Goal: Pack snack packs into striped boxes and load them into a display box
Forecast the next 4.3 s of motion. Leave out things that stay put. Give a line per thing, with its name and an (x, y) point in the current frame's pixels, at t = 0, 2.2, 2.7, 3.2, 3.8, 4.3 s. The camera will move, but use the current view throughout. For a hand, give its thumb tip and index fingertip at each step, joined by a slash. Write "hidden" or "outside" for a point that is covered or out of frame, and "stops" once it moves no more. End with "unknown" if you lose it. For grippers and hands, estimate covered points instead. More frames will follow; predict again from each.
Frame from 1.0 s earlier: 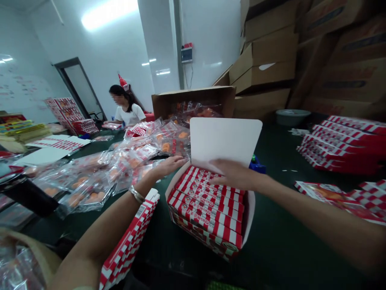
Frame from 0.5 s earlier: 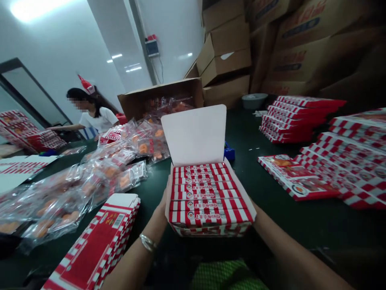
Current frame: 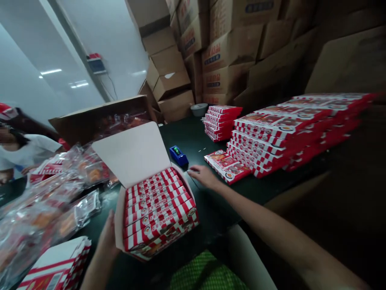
flat striped snack box: (227, 166) (227, 166) (227, 166) (227, 166) (229, 188) (242, 199)
left hand: (108, 207)/(119, 208) (143, 209)/(141, 203) (139, 199)/(138, 195) (138, 192)/(138, 192) (222, 193)/(213, 180) (235, 204)/(222, 191)

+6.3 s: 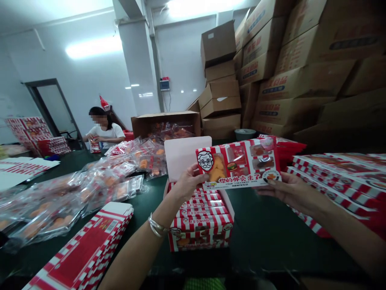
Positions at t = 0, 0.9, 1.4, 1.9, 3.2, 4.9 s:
flat striped snack box: (238, 164) (212, 169) (201, 173) (200, 172) (193, 159) hidden
left hand: (212, 175)/(208, 165) (190, 182)/(190, 167) (179, 182)/(182, 169) (173, 184)/(175, 174) (203, 183)/(201, 176) (170, 202)/(176, 193)
right hand: (265, 180)/(260, 175) (238, 184)/(233, 179) (224, 153)/(219, 147) (199, 165)/(200, 168) (194, 155)/(192, 156) unknown

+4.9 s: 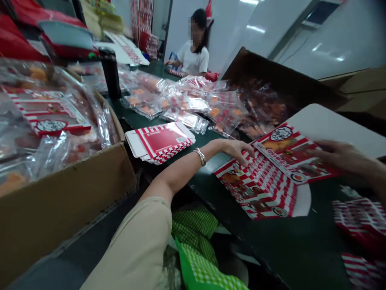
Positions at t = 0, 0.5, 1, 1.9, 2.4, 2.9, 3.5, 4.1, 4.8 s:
flat striped snack box: hidden hidden hidden (295, 134) (298, 143) (305, 139) (298, 139) (341, 234) outside
left hand: (238, 163)/(250, 161) (242, 167)/(246, 162) (264, 141)/(260, 130) (302, 120)/(314, 117) (309, 128)/(316, 130) (311, 122)/(315, 124) (308, 124)/(308, 126) (365, 221)/(363, 227) outside

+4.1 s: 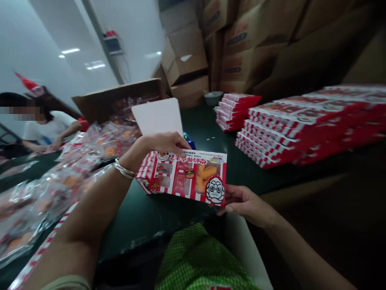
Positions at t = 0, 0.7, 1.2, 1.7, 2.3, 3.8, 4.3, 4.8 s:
flat striped snack box: (188, 176) (270, 165) (243, 157) (162, 124) (164, 135) (158, 136) (158, 138) hidden
left hand: (185, 158)/(192, 158) (248, 151)/(252, 145) (229, 188)/(225, 169) (168, 145)/(167, 144) unknown
right hand: (227, 210)/(212, 192) (298, 213)/(280, 190) (261, 155)/(254, 150) (169, 118)/(167, 119) (168, 129)/(167, 127) (161, 138)/(150, 129) (161, 140)/(148, 130) unknown

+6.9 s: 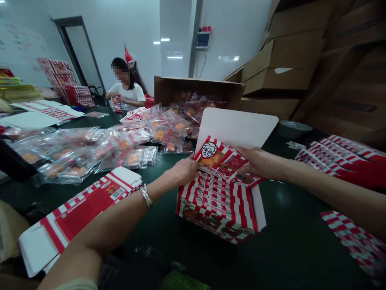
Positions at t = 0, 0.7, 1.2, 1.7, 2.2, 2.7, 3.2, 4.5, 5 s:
red-and-white striped display box: (220, 201) (219, 199) (219, 202) (225, 207) (225, 207) (225, 207) (225, 207) (249, 239) (240, 237)
flat striped snack box: (229, 163) (231, 168) (236, 170) (229, 177) (223, 178) (218, 178) (222, 172) hidden hidden
right hand: (236, 171)/(230, 156) (235, 174)/(229, 161) (222, 170)/(216, 154) (214, 175)/(208, 163) (226, 187)/(219, 174) (211, 177)/(207, 179) (214, 166)/(213, 172) (294, 217)/(276, 194) (277, 250)/(261, 235)

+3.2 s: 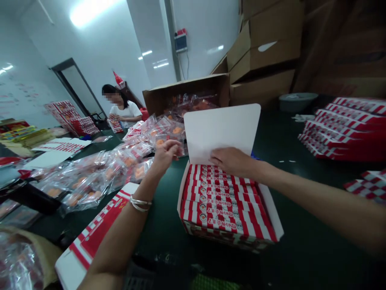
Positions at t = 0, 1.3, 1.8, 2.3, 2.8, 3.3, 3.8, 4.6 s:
red-and-white striped display box: (227, 201) (256, 228) (246, 228) (245, 218) (245, 229) (240, 226) (242, 218) (243, 244)
right hand: (208, 164)/(211, 169) (295, 197)/(276, 177) (285, 233)/(268, 222) unknown

